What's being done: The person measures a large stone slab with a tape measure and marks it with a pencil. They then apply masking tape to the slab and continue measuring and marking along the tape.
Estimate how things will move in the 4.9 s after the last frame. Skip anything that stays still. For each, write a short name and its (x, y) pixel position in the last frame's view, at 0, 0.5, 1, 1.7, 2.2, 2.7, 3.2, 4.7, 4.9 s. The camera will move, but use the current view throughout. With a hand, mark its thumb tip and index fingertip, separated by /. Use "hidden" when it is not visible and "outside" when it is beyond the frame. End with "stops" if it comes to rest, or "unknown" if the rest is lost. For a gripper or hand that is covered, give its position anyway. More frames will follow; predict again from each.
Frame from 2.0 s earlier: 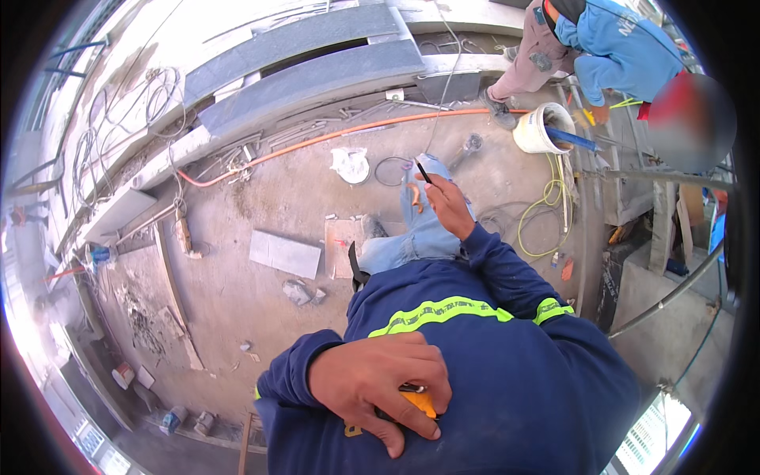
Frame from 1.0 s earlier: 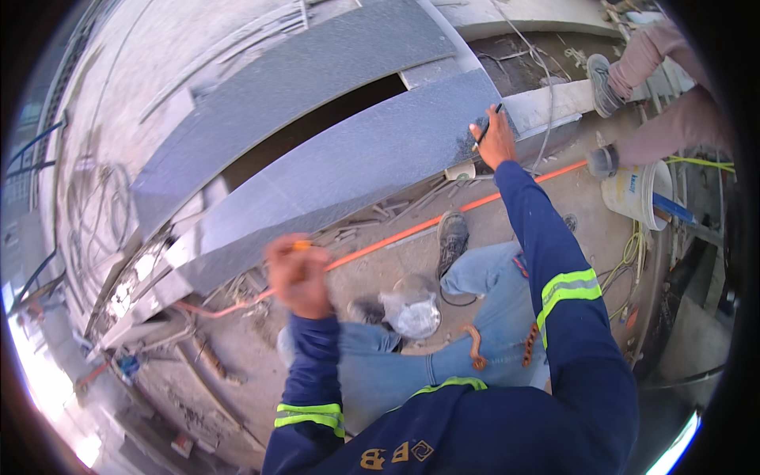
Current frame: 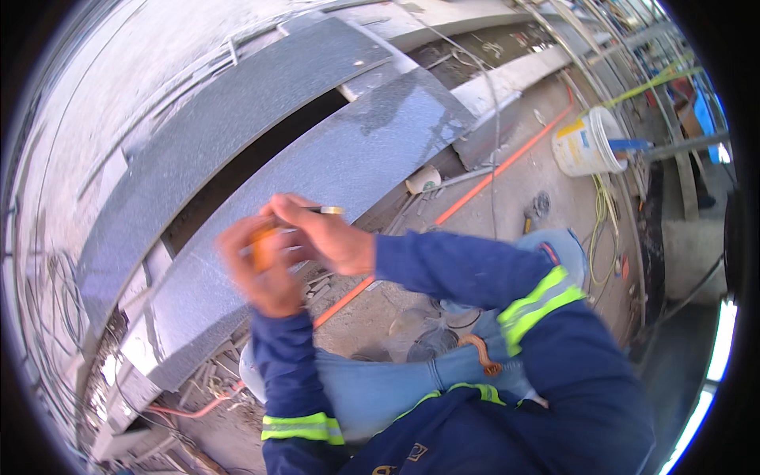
orange tape measure with yellow blade: (265, 247) (599, 205) (610, 216) (599, 206) (544, 166) (516, 158) (461, 179) (314, 255) (321, 257)
black pencil: (318, 210) (626, 212) (634, 219) (629, 236) (576, 162) (539, 146) hidden (365, 205) (358, 239)
left hand: (267, 238)/(254, 218) (478, 138)/(460, 112) (478, 127)/(458, 94) (212, 265)/(187, 246) (282, 246)/(258, 212) (221, 275)/(195, 254) (188, 299)/(164, 282) (319, 248)/(305, 235) (313, 242)/(307, 230)
right hand: (280, 204)/(272, 222) (619, 205)/(620, 186) (635, 216)/(631, 195) (621, 198)/(614, 173) (554, 148)/(548, 131) (516, 141)/(511, 123) (480, 170)/(464, 149) (345, 234)/(338, 215) (341, 257)/(341, 240)

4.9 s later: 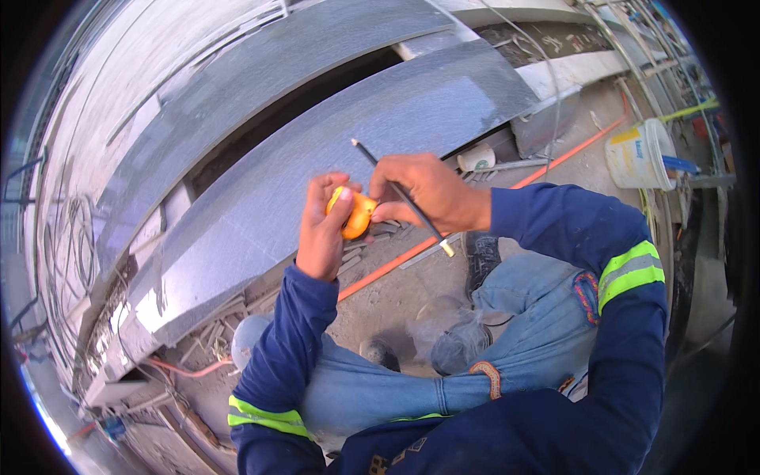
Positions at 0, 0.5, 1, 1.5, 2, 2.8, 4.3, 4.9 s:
orange tape measure with yellow blade: (354, 213) (308, 210) (209, 292) (211, 290) (209, 298) (214, 298) (233, 285) (231, 285)
black pencil: (401, 196) (491, 121) (556, 90) (558, 90) (556, 89) (557, 90) (546, 95) (546, 96)
left hand: (347, 194)/(343, 182) (332, 212)/(319, 205) (205, 300)/(201, 295) (221, 287)/(210, 292) (223, 294)/(200, 295) (221, 296)/(220, 291) (241, 284)/(223, 289) (241, 284)/(223, 288)
right hand: (378, 215)/(381, 194) (464, 141)/(464, 133) (542, 92)/(546, 89) (545, 92)/(546, 92) (545, 91)/(546, 89) (544, 92)/(546, 93) (535, 95)/(538, 96) (536, 93)/(539, 94)

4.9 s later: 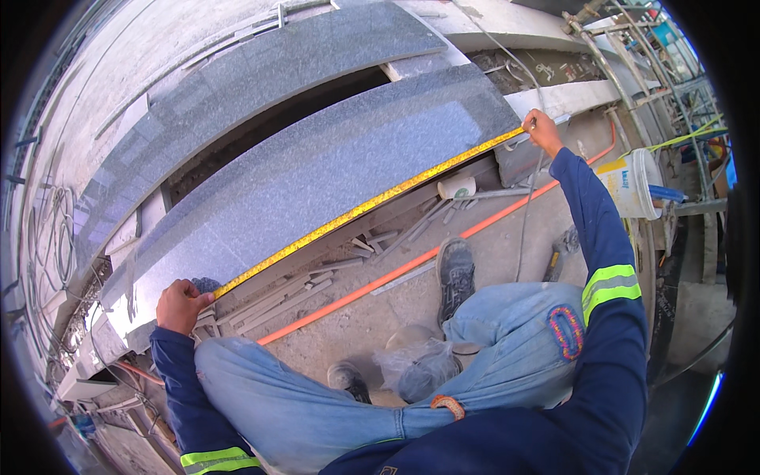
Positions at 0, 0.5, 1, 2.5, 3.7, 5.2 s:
orange tape measure with yellow blade: (199, 299) (201, 301) (200, 300) (186, 314) (172, 329) (172, 330)
black pencil: (533, 125) (534, 122) (541, 120) (254, 246) (220, 272) (215, 257)
left hand: (211, 298)/(193, 301) (210, 298)/(193, 301) (212, 296)/(193, 300) (201, 306)/(181, 311) (190, 317)/(169, 324) (190, 315)/(166, 322)
right hand: (523, 121)/(526, 123) (524, 122)/(528, 123) (529, 117)/(532, 119) (230, 264)/(225, 243) (197, 285)/(204, 284) (199, 290)/(212, 283)

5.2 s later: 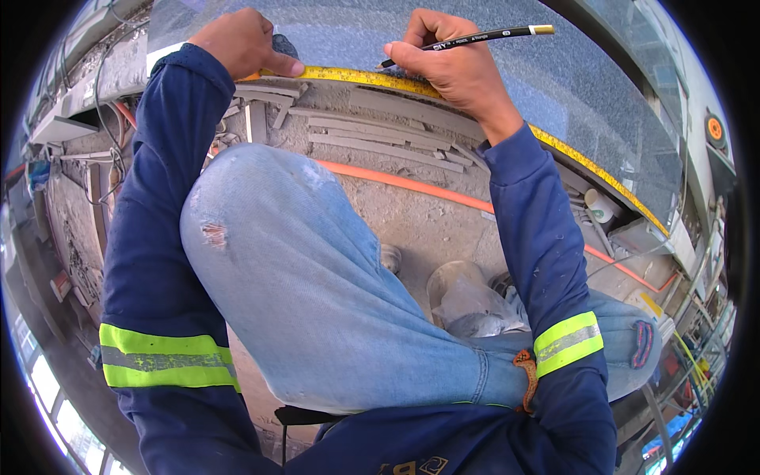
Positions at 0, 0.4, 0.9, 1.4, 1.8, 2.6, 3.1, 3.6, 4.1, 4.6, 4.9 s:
right hand: (386, 51)/(413, 60) (390, 34)/(394, 42) (378, 52)/(402, 58) (379, 55)/(401, 61) (378, 51)/(403, 57) (386, 39)/(402, 47) (385, 49)/(405, 53) (392, 51)/(411, 59) (388, 55)/(413, 61) stops

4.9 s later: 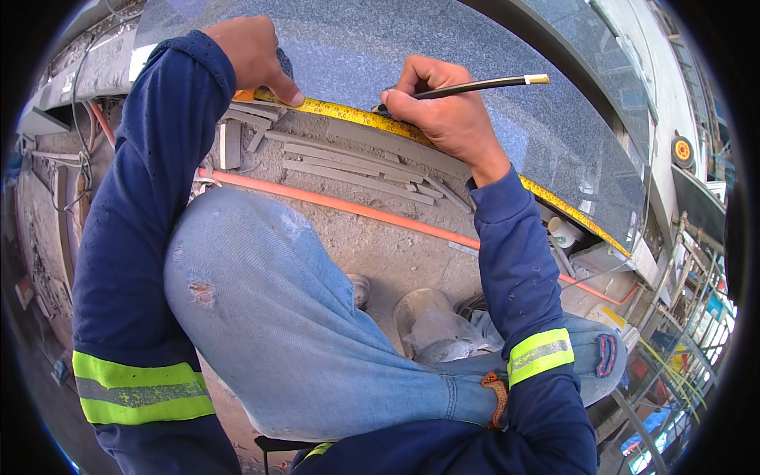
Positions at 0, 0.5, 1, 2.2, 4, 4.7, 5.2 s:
orange tape measure with yellow blade: (246, 95) (247, 93) (215, 94) (452, 215) (217, 122) (229, 111) (228, 108)
black pencil: (463, 88) (476, 82) (648, 244) (613, 267) (668, 246) (472, 147) (455, 160)
left hand: (291, 106)/(252, 77) (290, 99)/(251, 74) (247, 96)/(224, 71) (209, 130)/(209, 118) (269, 118)/(229, 94) (281, 120)/(243, 98) (284, 121)/(248, 100)
right hand: (386, 99)/(408, 107) (400, 74)/(405, 82) (642, 226)/(644, 232) (620, 251)/(620, 250) (670, 204)/(670, 188) (404, 122)/(409, 118) (388, 132)/(404, 133)

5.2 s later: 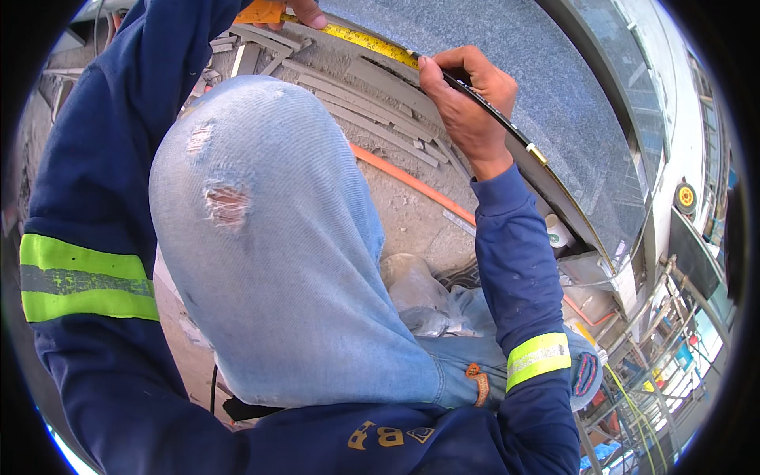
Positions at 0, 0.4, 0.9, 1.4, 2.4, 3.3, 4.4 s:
orange tape measure with yellow blade: (261, 12) (262, 13) (262, 13) (262, 13) (301, 17) outside outside
black pencil: (481, 104) (485, 105) (469, 113) (470, 111) (602, 251) (653, 328) (587, 145)
left hand: (315, 33)/(282, 12) (313, 33)/(280, 12) (316, 33)/(292, 12) (318, 32)/(292, 11) (342, 46)/(326, 13) outside (452, 5)/outside
right hand: (420, 61)/(435, 68) (423, 62)/(436, 68) (418, 67)/(429, 74) (423, 65)/(433, 69) (568, 234)/(571, 228) (644, 311)/(644, 313) (591, 126)/(598, 119)

